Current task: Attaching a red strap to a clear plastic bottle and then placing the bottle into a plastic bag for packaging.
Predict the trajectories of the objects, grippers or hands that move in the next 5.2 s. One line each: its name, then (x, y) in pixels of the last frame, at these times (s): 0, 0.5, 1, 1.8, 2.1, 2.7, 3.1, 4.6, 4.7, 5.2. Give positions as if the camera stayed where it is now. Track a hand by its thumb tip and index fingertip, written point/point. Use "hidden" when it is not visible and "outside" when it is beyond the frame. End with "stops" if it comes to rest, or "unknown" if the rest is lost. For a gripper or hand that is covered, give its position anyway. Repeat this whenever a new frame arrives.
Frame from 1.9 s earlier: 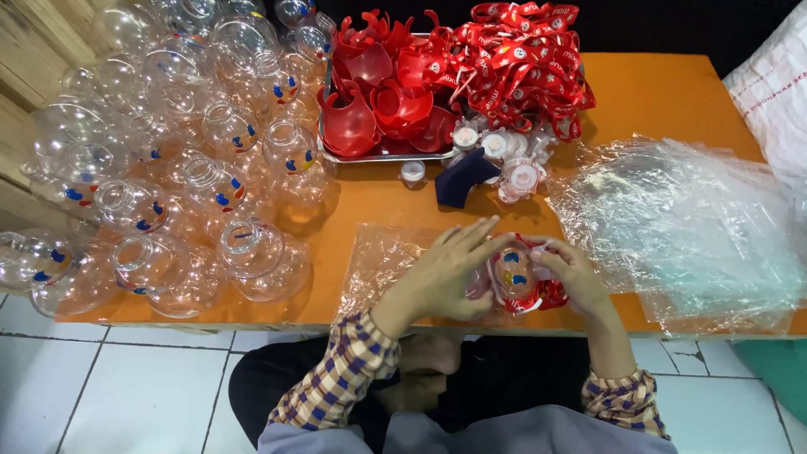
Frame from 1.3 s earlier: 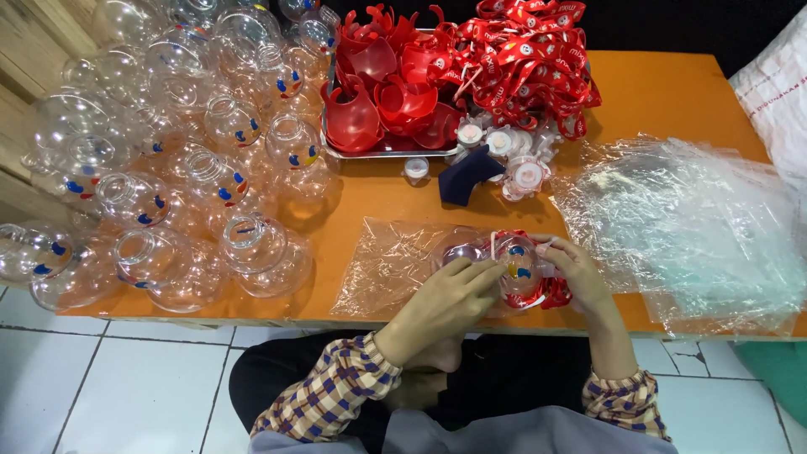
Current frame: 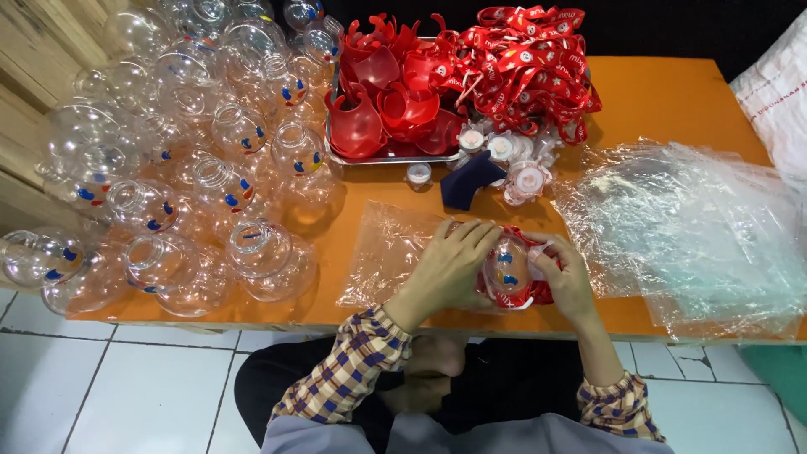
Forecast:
clear snowman bottle with red strap and white cap: (496, 267) (499, 268) (493, 268) (488, 258) (488, 260) (474, 263) (468, 262) (459, 255) (459, 251) (460, 247)
clear plastic bag: (414, 259) (419, 263) (416, 259) (417, 235) (418, 241) (422, 245) (420, 248) (425, 235) stops
left hand: (489, 313)/(501, 233) (504, 315)/(508, 231) (518, 319)/(507, 231) (472, 300)/(507, 229) (487, 294)/(514, 235) (501, 275)/(512, 238) (507, 281)/(531, 251) (459, 255)/(433, 233) (460, 253)/(437, 233) (467, 259)/(446, 238)
right hand: (530, 254)/(522, 233) (534, 259)/(529, 237) (518, 267)/(521, 247) (514, 253)/(517, 234) (508, 264)/(512, 250) (501, 262)/(508, 253) (502, 264)/(498, 256) (480, 270)/(489, 269) stops

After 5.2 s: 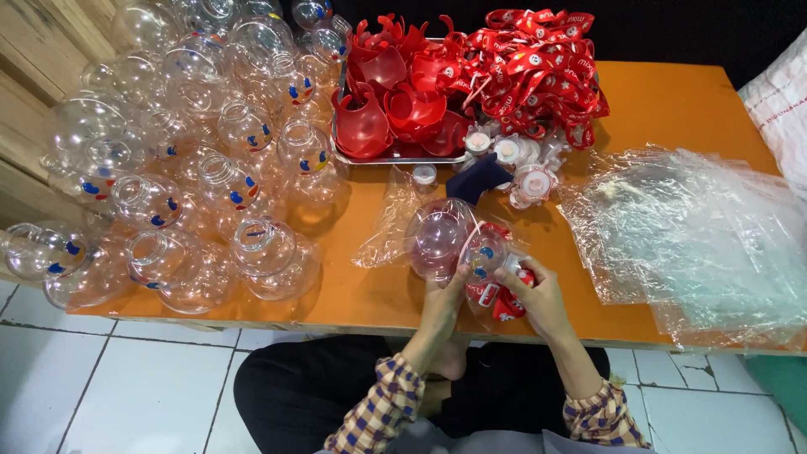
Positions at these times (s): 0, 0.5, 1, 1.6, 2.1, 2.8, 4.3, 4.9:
clear plastic bag: (434, 233) (444, 228) (439, 236) (451, 243) (462, 245) (467, 242) (470, 263) (474, 271)
left hand: (472, 264)/(451, 241) (431, 259)/(357, 238) (514, 247)/(511, 244) (538, 263)/(537, 270) (491, 295)/(486, 285) (517, 313)/(515, 307) (418, 259)/(347, 260) (509, 251)/(501, 253)
right hand: (481, 273)/(494, 272) (501, 271)/(512, 249) (494, 286)/(510, 255) (505, 288)/(514, 274) (499, 280)/(510, 255) (499, 271)/(506, 255) (478, 311)/(505, 261) (500, 300)/(519, 259)

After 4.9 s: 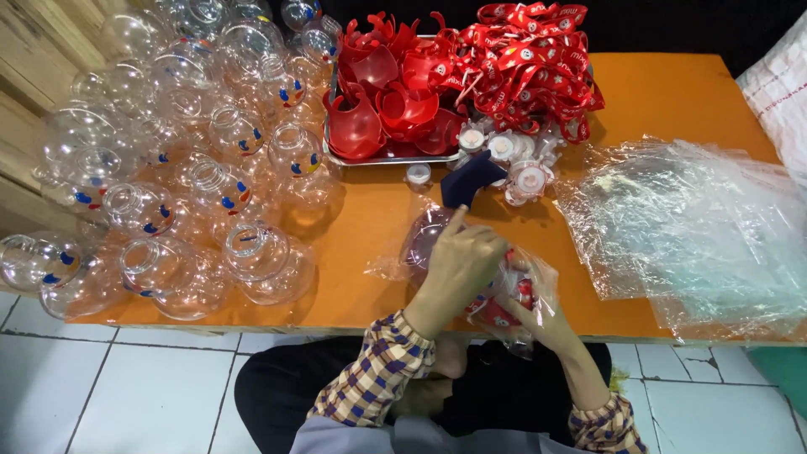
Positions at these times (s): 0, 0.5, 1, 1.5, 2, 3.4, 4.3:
clear snowman bottle with red strap and white cap: (462, 262) (468, 265) (489, 254) (493, 252) (485, 248) (482, 237) (480, 218)
clear plastic bag: (469, 270) (477, 271) (493, 257) (501, 255) (487, 253) (489, 220) (489, 204)
left hand: (503, 248)/(495, 251) (526, 267)/(530, 253) (437, 242)/(418, 219) (443, 244)/(416, 191) (479, 255)/(512, 242) (476, 288)/(444, 211) (496, 255)/(464, 167)
right hand: (495, 298)/(514, 257) (499, 299)/(510, 265) (532, 276)/(546, 273) (525, 274)/(537, 231) (519, 270)/(533, 241) (511, 243)/(470, 224) (508, 205)/(481, 168)

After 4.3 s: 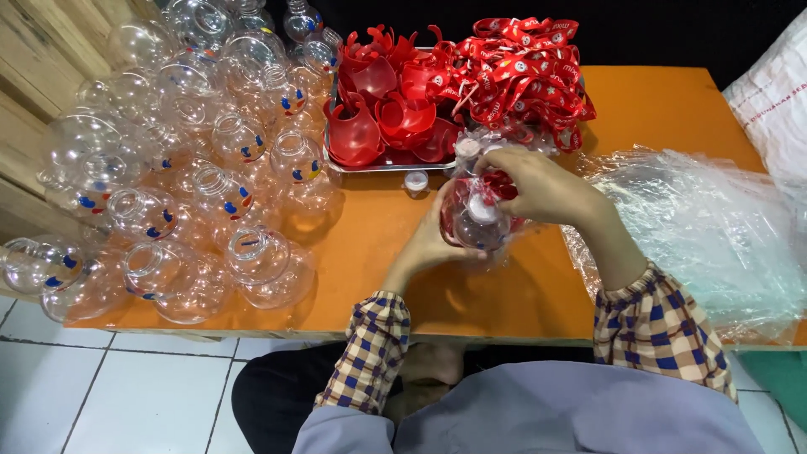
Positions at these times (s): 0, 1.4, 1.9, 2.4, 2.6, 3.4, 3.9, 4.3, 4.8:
left hand: (493, 259)/(462, 174) (493, 255)/(465, 177) (495, 252)/(467, 173) (492, 257)/(464, 180) (493, 255)/(466, 183) (492, 257)/(469, 183) (468, 213)/(463, 168) (472, 189)/(468, 176) (472, 184)/(468, 173)
right hand: (505, 211)/(479, 175) (452, 188)/(483, 189) (465, 196)/(468, 204) (481, 191)/(474, 188) (501, 166)/(504, 144) (498, 135)/(498, 134) (572, 186)/(567, 153) (548, 193)/(548, 166) (542, 175)/(560, 170)

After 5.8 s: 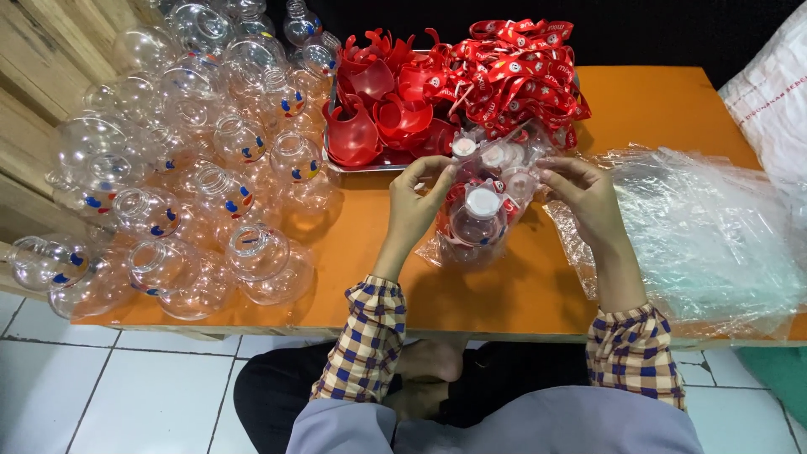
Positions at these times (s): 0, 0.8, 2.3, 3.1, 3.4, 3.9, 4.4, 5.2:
clear snowman bottle with red strap and white cap: (475, 223) (469, 218) (484, 214) (480, 215) (483, 213) stops
left hand: (455, 170)/(455, 161) (426, 163)/(434, 151) (441, 180)/(449, 173) (444, 169)/(453, 163) (454, 174)/(456, 160) (446, 167)/(452, 155) (442, 171)/(449, 160) (437, 178)/(445, 169)
right hand: (541, 174)/(541, 162) (556, 170)/(554, 155) (570, 165)/(573, 162) (559, 172)/(563, 144) (552, 163)/(565, 152) (558, 170)/(569, 153) (567, 168)/(570, 168) (573, 175)/(568, 179)

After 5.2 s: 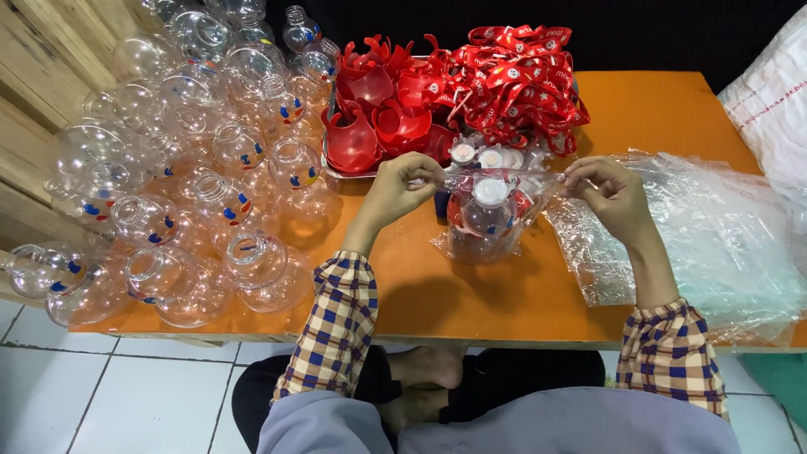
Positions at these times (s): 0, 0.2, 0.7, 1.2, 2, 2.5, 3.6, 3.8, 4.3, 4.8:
left hand: (436, 185)/(444, 175) (435, 184)/(443, 178) (442, 180)/(444, 172) (454, 185)/(460, 165) (452, 170)/(456, 169) (458, 184)/(459, 175) (439, 173)/(444, 165) (434, 175)/(440, 166) (448, 210)/(436, 172) (482, 277)/(453, 201)
right hand: (572, 182)/(568, 186) (577, 185)/(565, 190) (577, 184)/(560, 181) (563, 181)/(557, 157) (556, 181)/(554, 173) (570, 181)/(567, 171) (547, 187)/(542, 170) (555, 181)/(549, 170) (571, 194)/(565, 178) (496, 248)/(509, 208)

